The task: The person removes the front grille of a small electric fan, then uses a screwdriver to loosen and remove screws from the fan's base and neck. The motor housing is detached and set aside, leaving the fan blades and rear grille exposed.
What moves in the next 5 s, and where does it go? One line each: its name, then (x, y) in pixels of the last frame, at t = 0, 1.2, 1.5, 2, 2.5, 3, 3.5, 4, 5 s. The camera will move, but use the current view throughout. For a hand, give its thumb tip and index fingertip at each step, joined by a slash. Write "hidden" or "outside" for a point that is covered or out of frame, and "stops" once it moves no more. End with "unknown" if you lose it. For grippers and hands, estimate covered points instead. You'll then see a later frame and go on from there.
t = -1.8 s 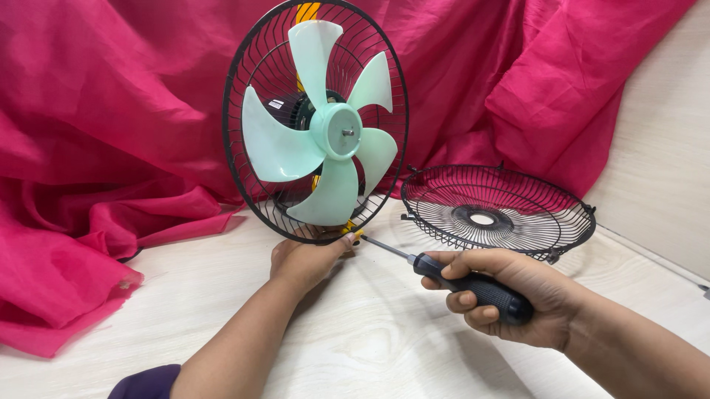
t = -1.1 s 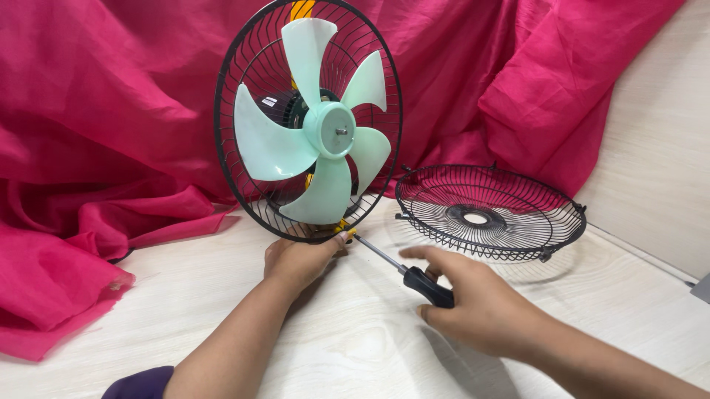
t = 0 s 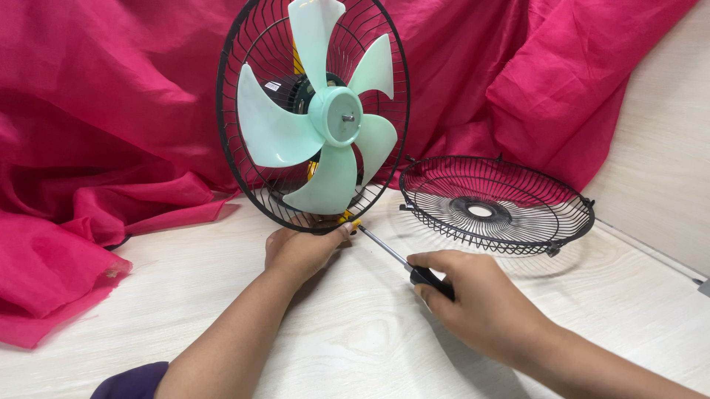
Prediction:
black-handled screwdriver: (426, 278) (448, 277) (448, 286) (445, 282) (430, 278) (447, 256) (444, 276) stops
right hand: (418, 286)/(408, 262) (444, 259)/(429, 282) (446, 268)/(429, 293) (445, 263)/(424, 288) (423, 288)/(438, 293) (457, 245)/(434, 262) (433, 271)/(429, 263) (439, 286)/(423, 240) (446, 299)/(437, 251)

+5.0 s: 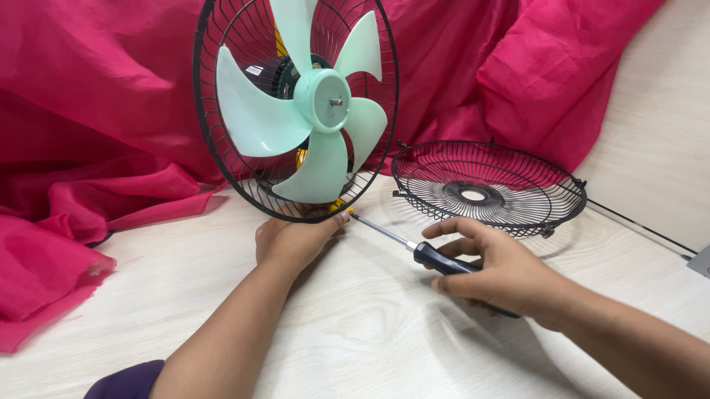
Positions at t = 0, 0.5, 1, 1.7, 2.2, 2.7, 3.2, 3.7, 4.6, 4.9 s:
black-handled screwdriver: (437, 260) (443, 244) (434, 258) (446, 267) (444, 272) (435, 261) (437, 256) (426, 251) (442, 255) (429, 260)
right hand: (438, 287)/(430, 239) (455, 228)/(426, 231) (432, 283)/(407, 251) (442, 246)/(411, 274) (430, 255)/(417, 247) (424, 276)/(401, 238) (437, 253)/(415, 247) (448, 282)/(402, 243) (439, 251)/(432, 245) (433, 282)/(418, 244)

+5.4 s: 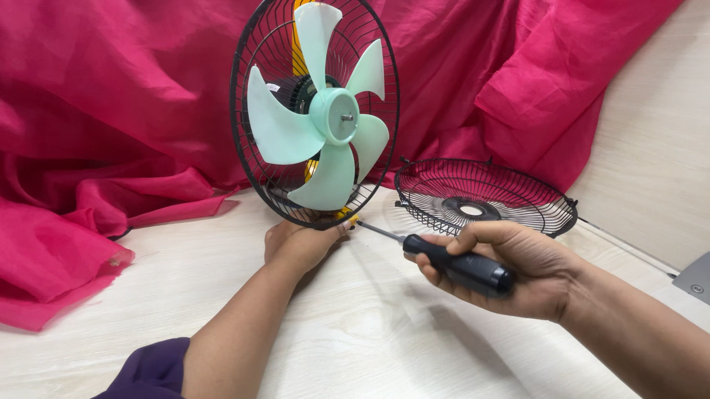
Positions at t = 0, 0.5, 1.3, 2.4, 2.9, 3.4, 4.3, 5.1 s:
black-handled screwdriver: (435, 253) (427, 269) (427, 262) (420, 260) (446, 281) (430, 267) (403, 261) (403, 261)
right hand: (450, 246)/(427, 250) (431, 255)/(392, 261) (399, 238)/(396, 230) (364, 247)/(373, 227) (427, 275)/(423, 268) (410, 253)/(410, 272) (352, 224)/(363, 228) (358, 214)/(363, 226)

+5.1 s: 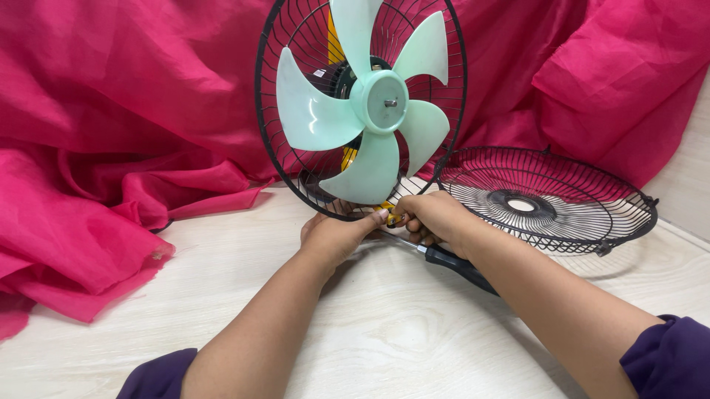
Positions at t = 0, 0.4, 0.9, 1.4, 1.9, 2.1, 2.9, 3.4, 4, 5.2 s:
black-handled screwdriver: (446, 258) (446, 258) (468, 256) (511, 258) (510, 256) (509, 256) (486, 271) (491, 271) (488, 275) (496, 273)
right hand: (398, 208)/(404, 221) (396, 211)/(395, 231) (472, 273)/(468, 265) (503, 245)/(498, 264) (502, 240)/(485, 258) (493, 238)/(490, 260) (474, 278)/(461, 251) (475, 281)/(454, 246) (480, 273)/(467, 249) (504, 250)/(479, 245)

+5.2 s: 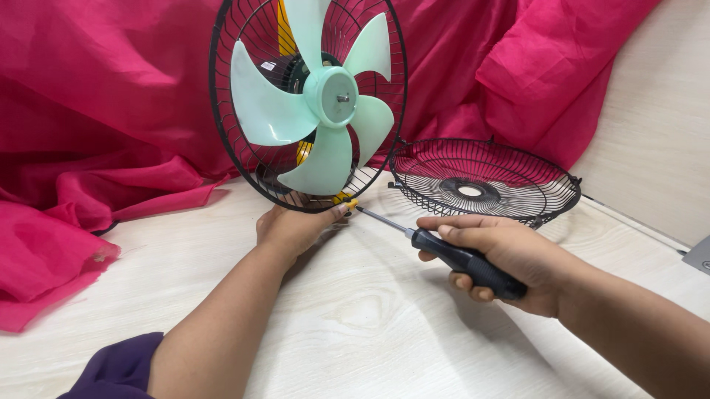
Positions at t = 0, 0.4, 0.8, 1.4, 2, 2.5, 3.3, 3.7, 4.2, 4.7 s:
black-handled screwdriver: (439, 248) (438, 251) (441, 238) (401, 237) stops
right hand: (446, 228)/(426, 225) (431, 264)/(422, 232) (437, 255)/(440, 234) (386, 223)/(385, 213) (344, 221)/(357, 207) (334, 219)/(357, 208) (339, 214)/(358, 211) (350, 204)/(353, 213) (354, 201)/(350, 218) (336, 221)/(362, 211)

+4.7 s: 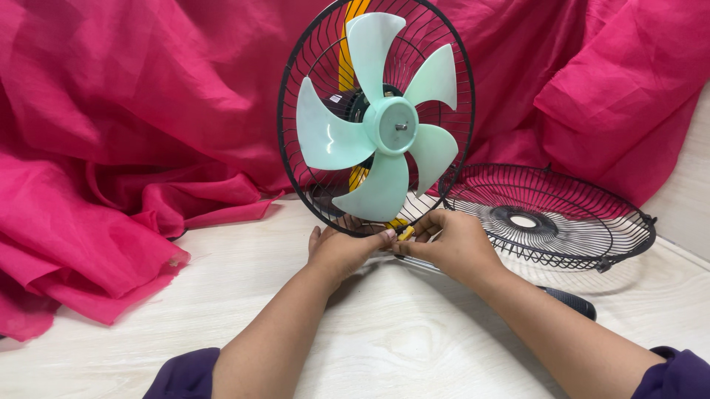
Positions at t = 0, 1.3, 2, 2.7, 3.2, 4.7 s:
small yellow plastic clamp with screw: (406, 233) (404, 219) (411, 220) (422, 238) (422, 251) (422, 251)
left hand: (396, 234)/(380, 235) (386, 224)/(382, 219) (386, 223)/(379, 212) (384, 222)/(375, 213) (392, 232)/(382, 229) (394, 232)/(385, 227)
right hand: (394, 247)/(420, 239) (404, 231)/(414, 228) (402, 228)/(406, 235) (420, 251)/(416, 238) (564, 138)/(531, 144) (416, 200)/(462, 175)

